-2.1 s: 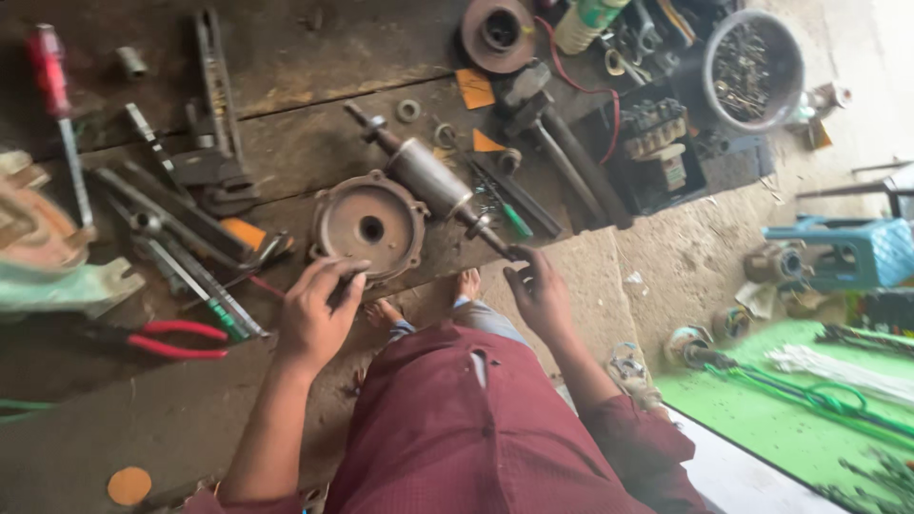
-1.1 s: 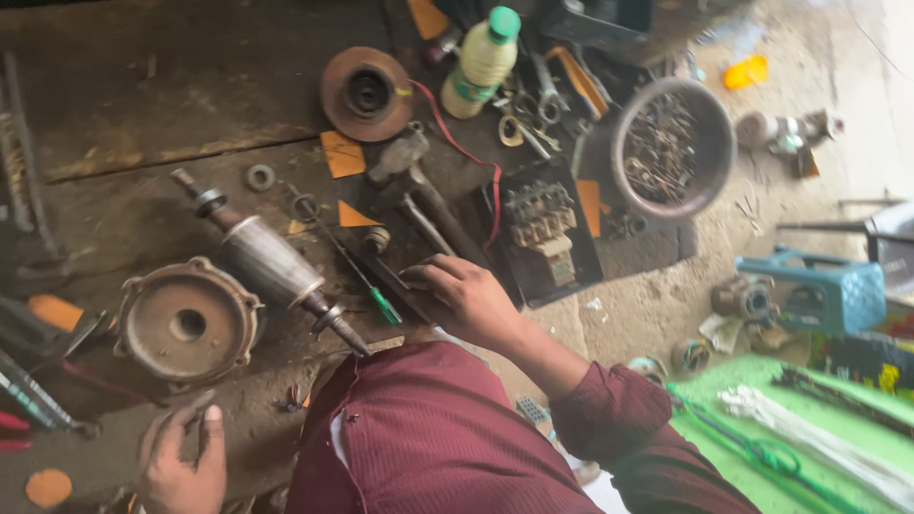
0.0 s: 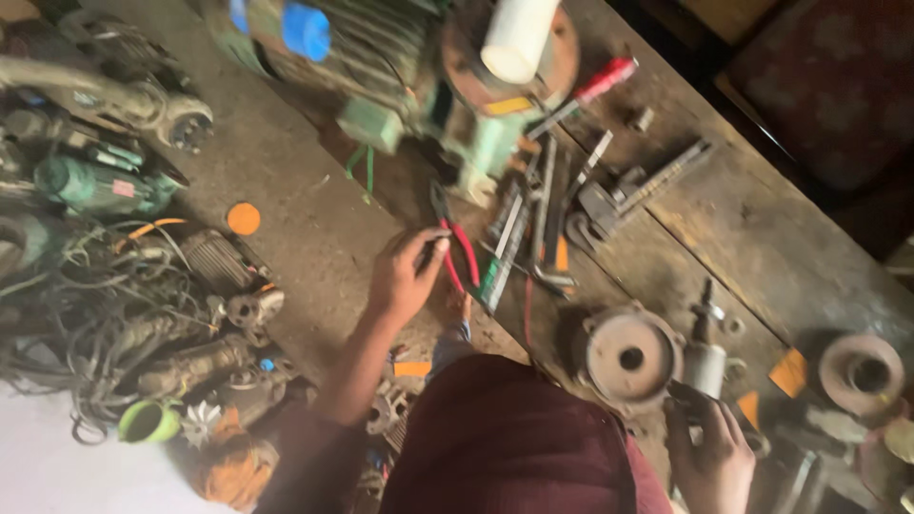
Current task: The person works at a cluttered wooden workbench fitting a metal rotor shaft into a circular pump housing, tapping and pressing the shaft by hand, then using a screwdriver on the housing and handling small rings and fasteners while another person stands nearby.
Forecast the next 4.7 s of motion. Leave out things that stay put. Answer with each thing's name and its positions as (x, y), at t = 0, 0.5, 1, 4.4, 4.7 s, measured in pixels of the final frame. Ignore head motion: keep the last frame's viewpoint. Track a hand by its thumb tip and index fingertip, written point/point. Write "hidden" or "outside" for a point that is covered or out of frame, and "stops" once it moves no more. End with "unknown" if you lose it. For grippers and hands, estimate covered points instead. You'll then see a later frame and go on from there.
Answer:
left hand: (445, 242)/(444, 232) (430, 177)/(434, 163) (534, 310)/(538, 301) unknown
right hand: (669, 403)/(679, 387) (614, 383)/(621, 368) (612, 418)/(624, 411) outside outside

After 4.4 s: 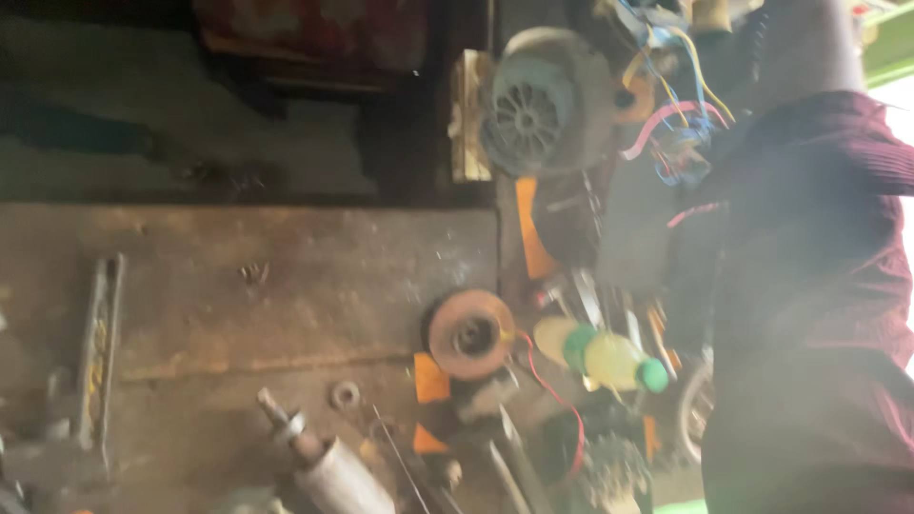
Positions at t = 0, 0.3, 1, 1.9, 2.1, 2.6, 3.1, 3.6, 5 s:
metal rotor shaft with bearings: (344, 483) (344, 483) (339, 481) (361, 425) (361, 422) (347, 439) (358, 455) (356, 472) (356, 482)
right hand: (704, 18)/outside (839, 269)/(853, 197) outside outside outside outside outside outside outside

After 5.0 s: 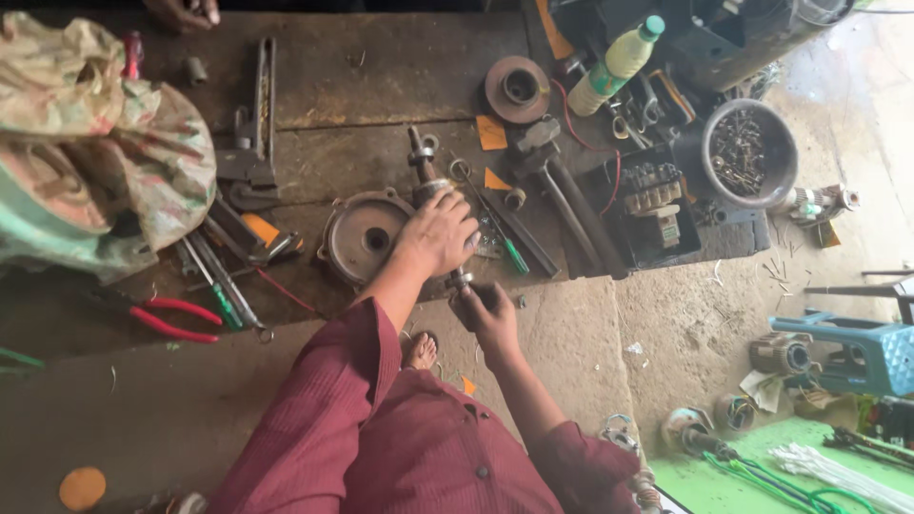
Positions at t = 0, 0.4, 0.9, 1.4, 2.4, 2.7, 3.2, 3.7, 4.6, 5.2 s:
dark piece of sandpaper: (474, 303) (479, 318) (476, 315) (471, 302) (482, 308) (483, 304) (484, 313) (481, 317) (482, 307) (487, 323)
left hand: (480, 236)/(471, 227) (479, 234)/(470, 224) (481, 233)/(470, 223) (435, 257)/(435, 227) (474, 230)/(461, 229) (474, 234)/(463, 231) (472, 236)/(460, 232) (467, 239)/(456, 232) (476, 231)/(464, 229) (478, 230)/(467, 229)

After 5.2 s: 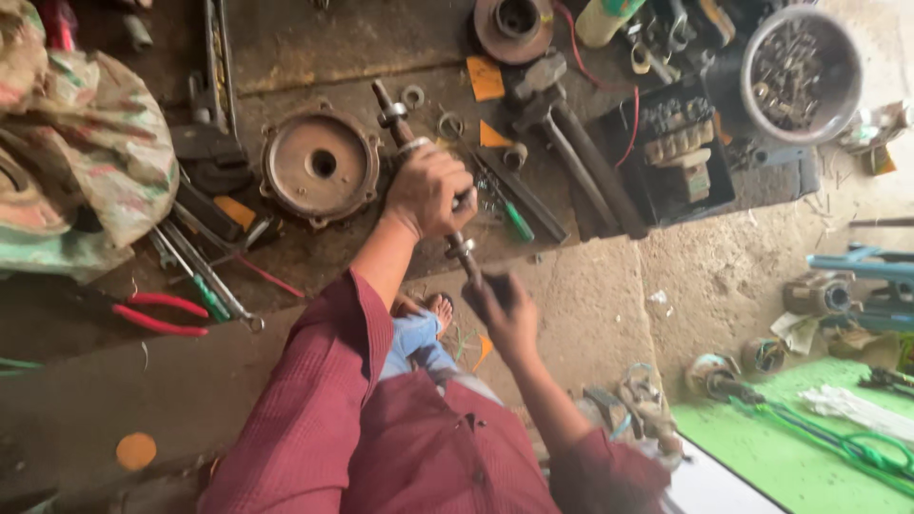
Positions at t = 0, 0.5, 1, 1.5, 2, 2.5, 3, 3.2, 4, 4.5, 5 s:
metal rotor shaft with bearings: (428, 177) (426, 177) (427, 176) (425, 195) (432, 188) stops
dark piece of sandpaper: (488, 294) (485, 272) (480, 281) (479, 296) (480, 295) (495, 282) (497, 288) (494, 287) (485, 281) (490, 292) (489, 297)
left hand: (473, 196)/(460, 195) (475, 190)/(460, 191) (477, 191)/(463, 192) (481, 200)/(462, 206) (497, 205)/(477, 205) stops

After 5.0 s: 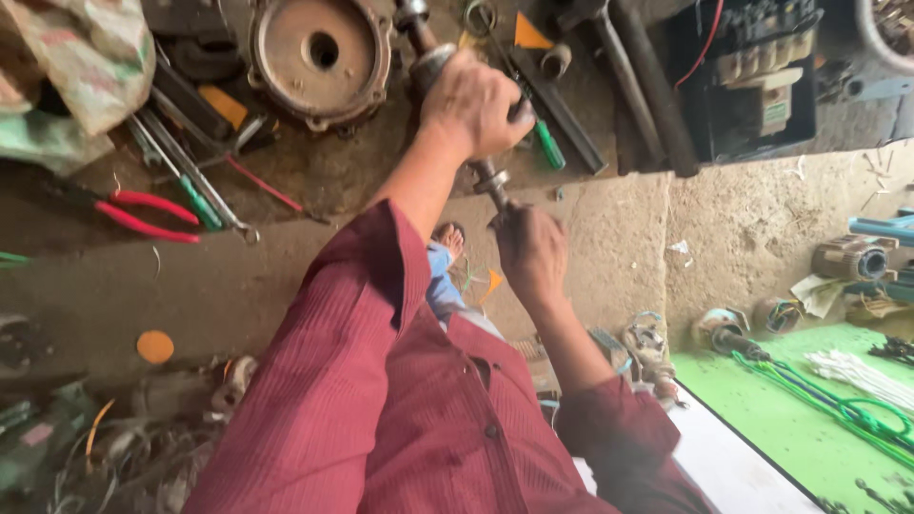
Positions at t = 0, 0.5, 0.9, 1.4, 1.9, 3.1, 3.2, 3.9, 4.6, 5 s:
dark piece of sandpaper: (510, 228) (502, 227) (509, 224) (507, 221) (501, 235) (510, 239) (509, 233) (592, 293) (493, 245) (499, 236)
left hand: (535, 114)/(511, 115) (537, 116)/(509, 115) (532, 114)/(507, 117) (533, 118)/(508, 119) (530, 118)/(507, 121) (532, 122)/(510, 118) (533, 122)/(509, 115) (511, 124)/(487, 123) (494, 127)/(481, 122) (503, 124)/(482, 126)
right hand: (505, 210)/(512, 205) (500, 197)/(498, 203) (505, 198)/(494, 206) (498, 204)/(508, 201) (501, 208)/(492, 218) (511, 216)/(494, 225) (505, 218)/(506, 224) (599, 279)/(597, 275) (486, 225)/(500, 209) (503, 221)/(498, 226)

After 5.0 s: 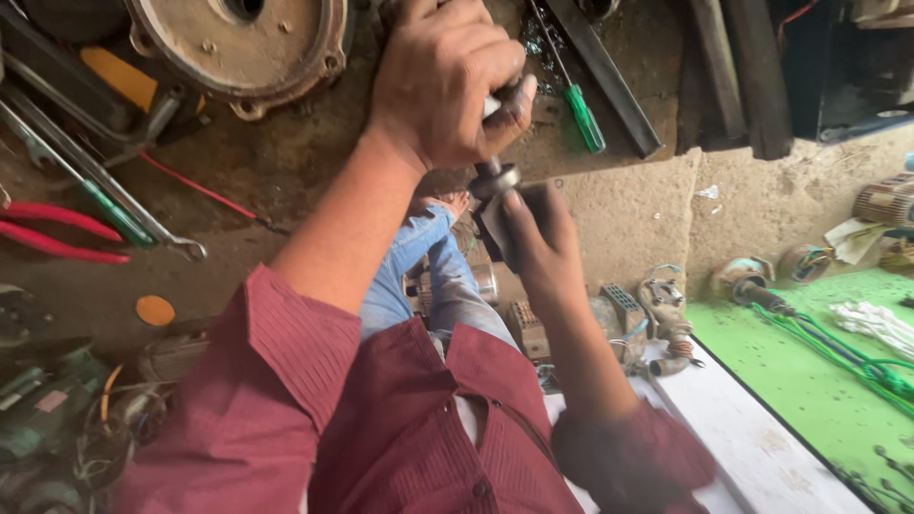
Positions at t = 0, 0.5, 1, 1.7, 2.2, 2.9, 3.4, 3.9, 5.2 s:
metal rotor shaft with bearings: (450, 57) (457, 50) (465, 40) (477, 27) (468, 22) outside outside outside outside
dark piece of sandpaper: (511, 221) (546, 253) (532, 184) (730, 125) outside stops
left hand: (521, 91)/(490, 91) (548, 58)/(502, 69) unknown
right hand: (518, 214)/(512, 217) (533, 241)/(546, 232) (524, 183)/(548, 181) (723, 159)/(761, 125) (539, 195)/(555, 166) (519, 38)/(547, 32) outside (567, 60)/(574, 30) (419, 124)/(425, 76)

